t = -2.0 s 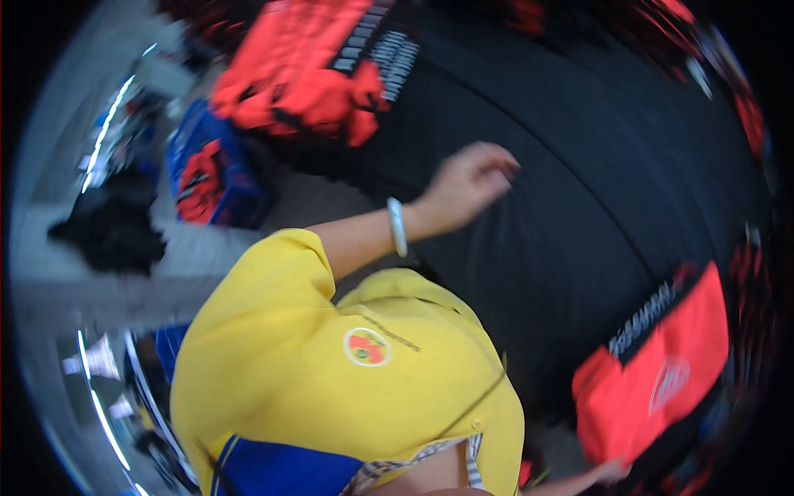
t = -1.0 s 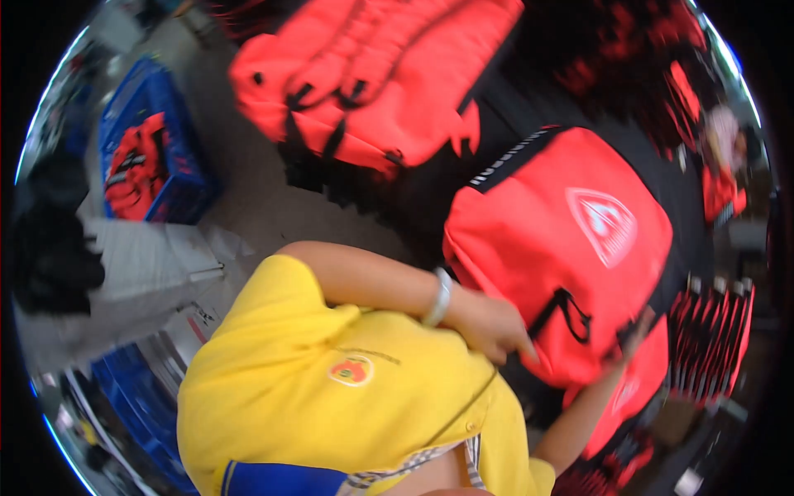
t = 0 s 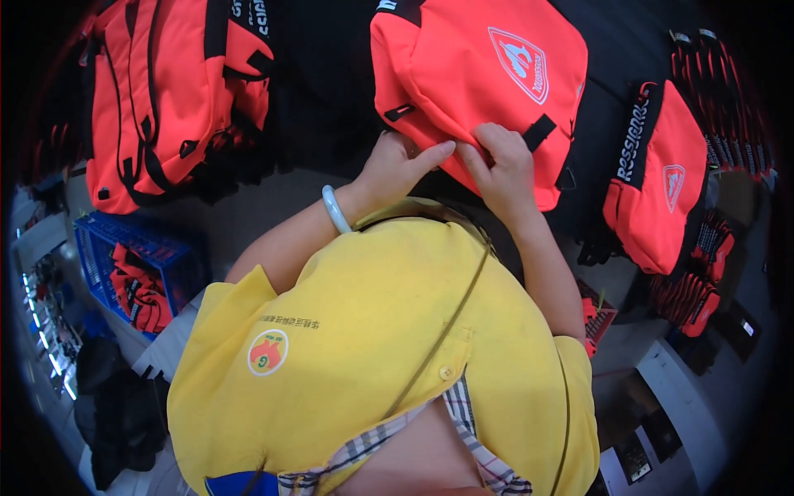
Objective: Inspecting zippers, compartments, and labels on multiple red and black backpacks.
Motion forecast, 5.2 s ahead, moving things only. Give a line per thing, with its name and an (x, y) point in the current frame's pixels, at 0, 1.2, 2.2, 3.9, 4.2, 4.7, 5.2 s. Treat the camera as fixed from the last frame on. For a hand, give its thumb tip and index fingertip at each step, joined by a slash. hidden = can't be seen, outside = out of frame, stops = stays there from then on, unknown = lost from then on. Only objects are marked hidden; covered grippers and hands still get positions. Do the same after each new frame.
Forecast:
red and black Rossignol backpack: (481, 93) (519, 89) (530, 135) (527, 125) (532, 127) (494, 103) (450, 109)
left hand: (447, 148)/(445, 136) (491, 213)/(487, 192) (507, 187)/(482, 199) (452, 108)/(474, 118) (379, 93)/(400, 96) (296, 94)/(324, 93) (313, 117)/(339, 117)
right hand: (461, 146)/(478, 145) (498, 204)/(514, 188) (550, 164)/(582, 137) (539, 217)/(510, 217) (554, 203)/(513, 179) (572, 192)/(537, 162) (533, 234)/(527, 242)

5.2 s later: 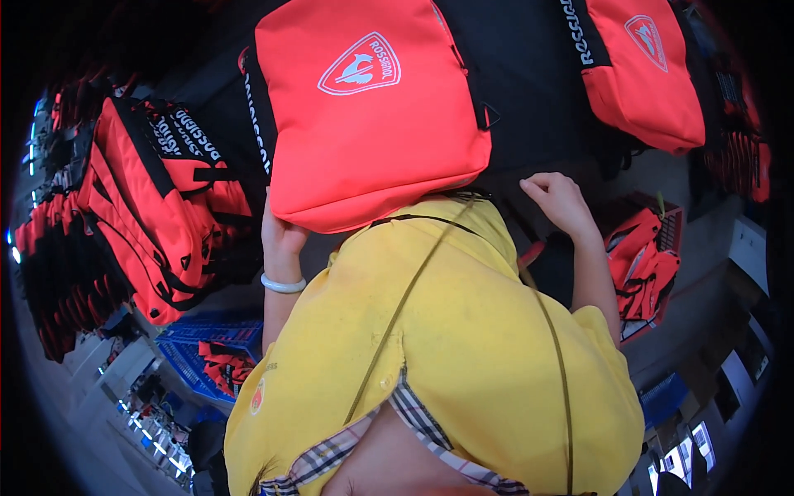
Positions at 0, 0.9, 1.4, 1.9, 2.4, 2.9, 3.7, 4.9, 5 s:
red and black Rossignol backpack: (370, 112) (368, 111) (317, 58) (197, 25) (230, 50) (273, 53) (296, 64) (285, 45) (293, 44)
left hand: (270, 187)/(291, 173) (262, 197)/(278, 184) (252, 194)/(239, 182) (96, 139)/(107, 123) (130, 135)/(144, 117) (179, 116)/(199, 105) (239, 201)/(228, 167) (159, 120)/(169, 101) (174, 110)/(191, 92)
right hand: (519, 180)/(523, 190) (495, 110)/(437, 102) outside outside outside outside outside outside outside

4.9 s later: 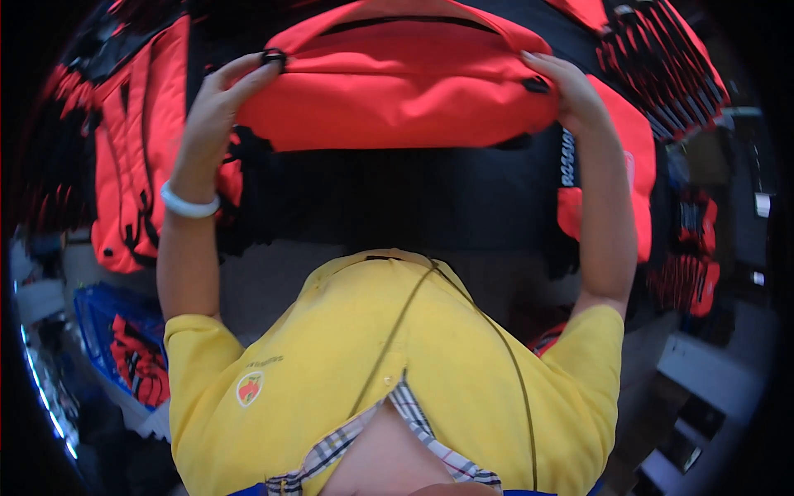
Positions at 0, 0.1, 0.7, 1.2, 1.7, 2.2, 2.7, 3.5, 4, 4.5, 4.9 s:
red and black Rossignol backpack: (397, 84) (400, 87) (388, 142) (382, 174) (378, 177) (376, 174) (411, 152) (253, 151) (276, 150) (311, 170) (331, 188)
left hand: (273, 65)/(279, 57) (292, 68)/(302, 65) (271, 169)/(269, 166) (354, 196)/(352, 167) (361, 218)/(357, 203) (448, 160)/(425, 159) (372, 158)/(355, 165) (255, 220)/(239, 191) (195, 153)/(206, 168) (262, 217)/(261, 210) (272, 215)/(261, 222)
right hand: (532, 56)/(518, 58) (541, 63)/(526, 63) (470, 193)/(468, 193) (476, 218)/(468, 223) (456, 189)/(465, 182) (445, 224)/(450, 214) (435, 157)/(434, 127) (365, 165)/(374, 123) (314, 184)/(313, 202) (397, 225)/(391, 228) (412, 261)/(409, 250)

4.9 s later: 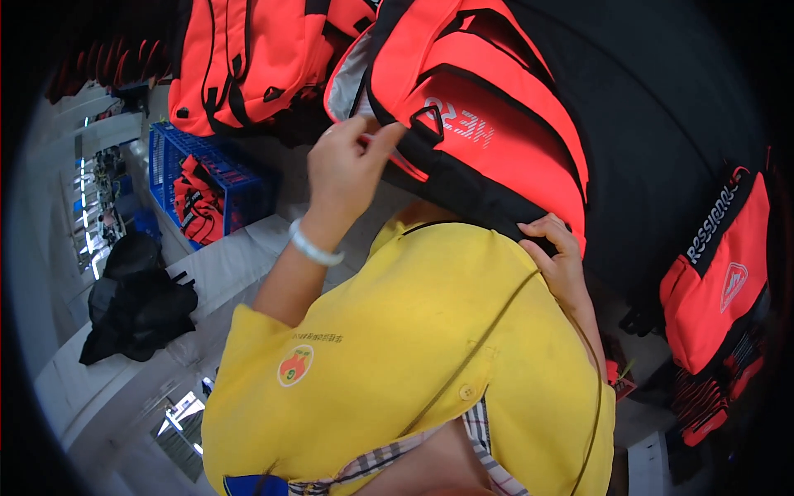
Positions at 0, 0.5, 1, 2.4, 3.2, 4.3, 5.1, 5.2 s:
red and black Rossignol backpack: (471, 124) (500, 114) (597, 136) (661, 219) (671, 221) (668, 280) (671, 174) (646, 129)
left hand: (388, 128)/(372, 129) (410, 55)/(400, 58) (643, 128)/(587, 123) (597, 241)/(599, 204) (755, 298)/(751, 223) unknown
right hand: (522, 243)/(525, 231) (610, 223)/(613, 211) (689, 184)/(669, 184) (745, 367)/(737, 352) (758, 344)/(746, 331) unknown

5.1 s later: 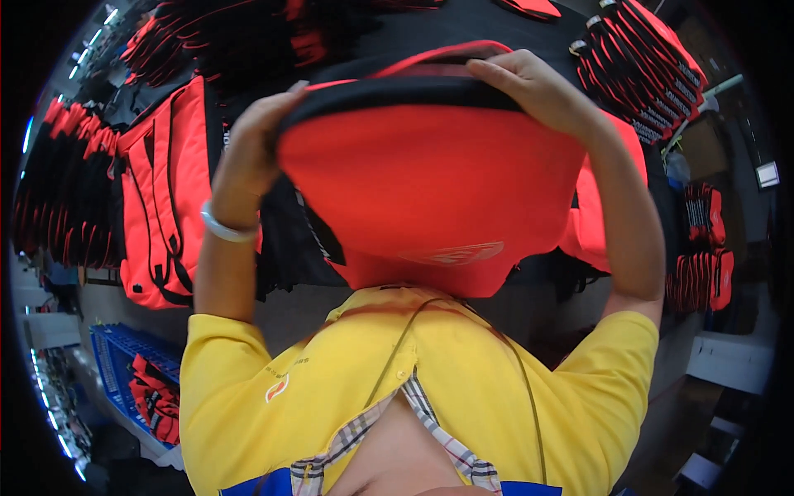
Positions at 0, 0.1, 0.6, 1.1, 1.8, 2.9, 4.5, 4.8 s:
red and black Rossignol backpack: (428, 167) (404, 161) (388, 165) (379, 214) (422, 217) (416, 231) stops
left hand: (281, 99)/(296, 88) (240, 89)/(258, 80) (241, 75)/(255, 74) (308, 203)/(296, 171) (342, 185)/(350, 144) (365, 208)/(348, 170) (349, 237)/(363, 198) (353, 244)/(365, 213)
right hand: (476, 65)/(481, 88) (515, 82)/(509, 105) (519, 77)/(501, 89) (435, 275)/(440, 268) (387, 219)/(394, 175) (400, 220)/(397, 208) (379, 250)/(379, 212) (371, 263)/(377, 226)

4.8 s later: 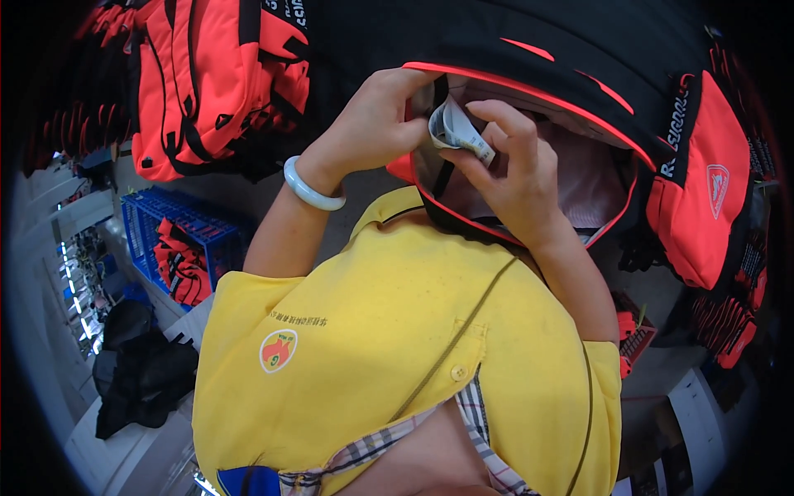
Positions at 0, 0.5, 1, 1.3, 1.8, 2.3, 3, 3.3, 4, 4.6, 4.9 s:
red and black Rossignol backpack: (527, 136) (539, 138) (543, 139) (538, 135) (543, 136) (536, 131) (533, 134) (520, 112) (516, 113) (561, 58) hidden
left hand: (426, 119)/(455, 81) (429, 125)/(460, 86) (426, 128)/(461, 87) (425, 122)/(456, 89) (422, 116)/(458, 75) (433, 118)/(464, 79) (448, 112)/(463, 70) (449, 33)/(431, 4) outside outside unknown
right hand: (448, 153)/(474, 106) (449, 160)/(458, 145) (448, 168)/(469, 167) (460, 162)/(492, 169) (472, 155)/(506, 131) (466, 153)/(481, 148) (522, 111)/(523, 103) (469, 134)/(474, 85) (490, 41)/(500, 25) unknown

